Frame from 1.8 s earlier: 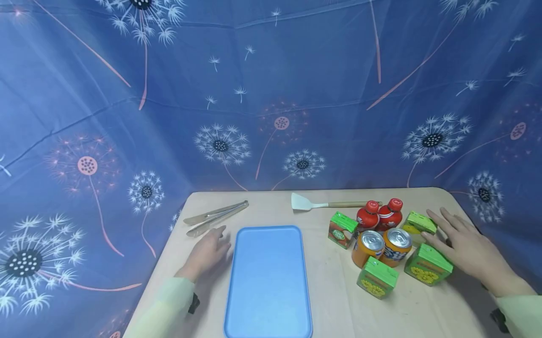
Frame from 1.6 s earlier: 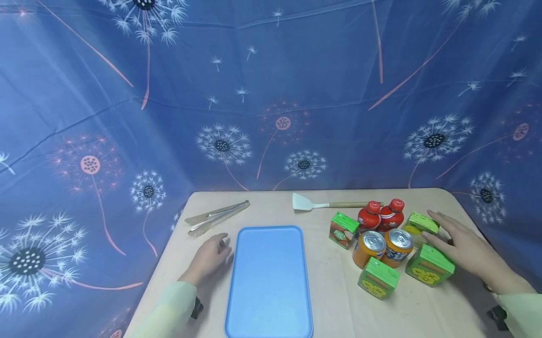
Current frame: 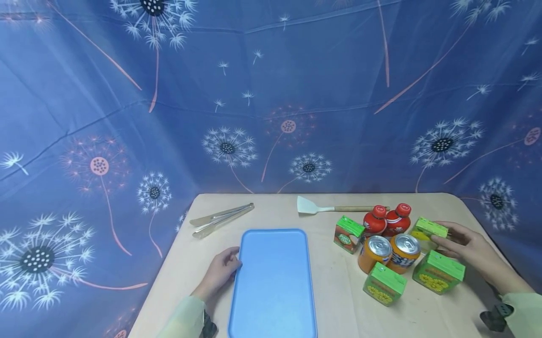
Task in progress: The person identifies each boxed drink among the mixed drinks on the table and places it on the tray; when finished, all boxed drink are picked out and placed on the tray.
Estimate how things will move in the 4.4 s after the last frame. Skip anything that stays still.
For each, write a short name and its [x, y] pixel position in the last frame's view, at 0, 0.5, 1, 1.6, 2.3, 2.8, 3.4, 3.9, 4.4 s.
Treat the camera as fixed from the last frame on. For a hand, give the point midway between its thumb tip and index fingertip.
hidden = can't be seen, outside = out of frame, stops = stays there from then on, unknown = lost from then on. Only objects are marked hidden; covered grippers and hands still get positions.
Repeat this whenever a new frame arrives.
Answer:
lime-green and white lemon drink carton: [429, 232] [428, 232] [428, 232] [428, 232] [435, 230] [442, 223] [444, 222] [436, 222] [424, 221]
right hand: [439, 231] [440, 231] [441, 231] [442, 229] [450, 223] [463, 215] [465, 212] [457, 212] [443, 212]

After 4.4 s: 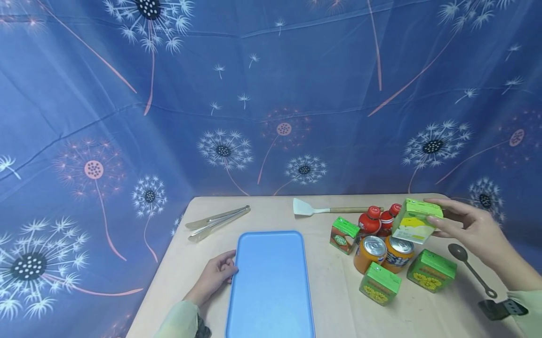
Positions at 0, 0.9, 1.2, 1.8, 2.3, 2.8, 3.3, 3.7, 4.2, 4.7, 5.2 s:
lime-green and white lemon drink carton: [418, 221] [394, 220] [383, 219] [365, 219] [347, 221] [330, 222] [311, 223] [296, 227] [284, 231] [269, 234] [256, 239]
right hand: [436, 211] [411, 210] [399, 210] [379, 209] [359, 211] [341, 212] [318, 214] [303, 219] [289, 222] [274, 227] [261, 232]

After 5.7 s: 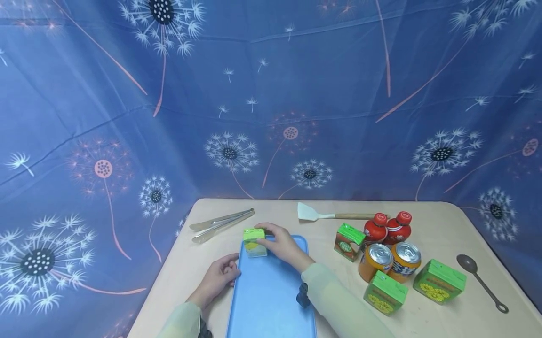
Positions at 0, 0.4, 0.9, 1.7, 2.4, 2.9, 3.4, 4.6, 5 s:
right hand: [260, 235] [258, 234] [257, 233] [280, 234] [318, 235] [351, 236] [381, 237] [450, 252] [463, 266]

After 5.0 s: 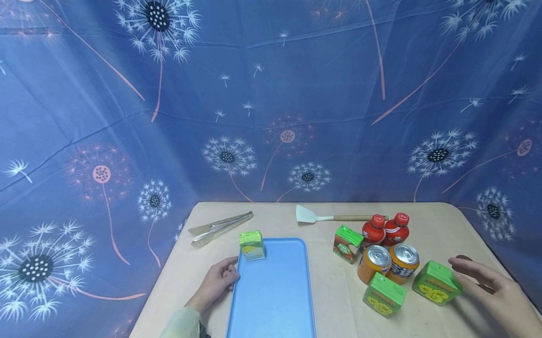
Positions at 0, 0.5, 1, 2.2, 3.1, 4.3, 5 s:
green chrysanthemum tea carton: [438, 284] [437, 283] [436, 283] [439, 281] [443, 268] [443, 255] [429, 253]
right hand: [461, 266] [458, 274] [456, 276] [461, 274] [464, 260] [468, 244] [455, 243]

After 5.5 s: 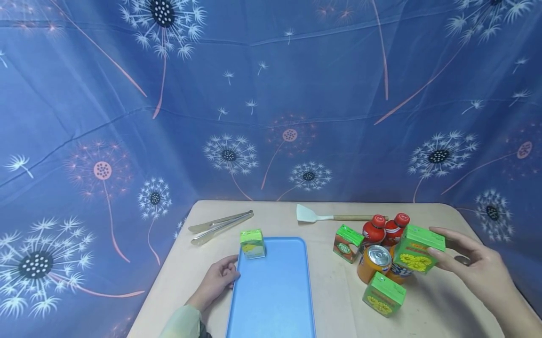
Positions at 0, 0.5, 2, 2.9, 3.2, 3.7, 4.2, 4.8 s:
green chrysanthemum tea carton: [419, 250] [404, 248] [369, 245] [342, 247] [331, 249] [317, 257] [303, 259] [283, 264]
right hand: [440, 240] [424, 237] [384, 237] [354, 239] [343, 242] [327, 248] [312, 252] [292, 257]

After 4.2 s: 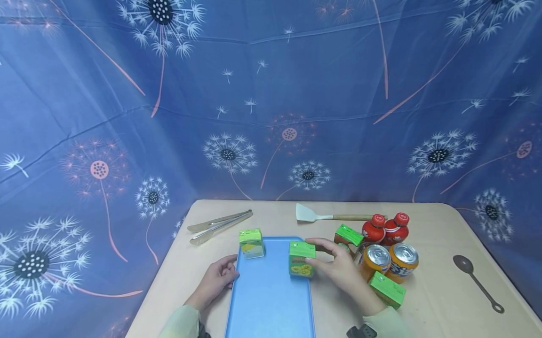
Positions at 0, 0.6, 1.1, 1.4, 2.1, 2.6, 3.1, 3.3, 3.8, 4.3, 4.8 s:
green chrysanthemum tea carton: [302, 259] [282, 264] [266, 268] [261, 270] [252, 270] stops
right hand: [311, 252] [291, 257] [274, 261] [268, 263] [258, 265] [256, 265] [257, 265] [260, 264] [285, 258] [307, 257] [332, 261]

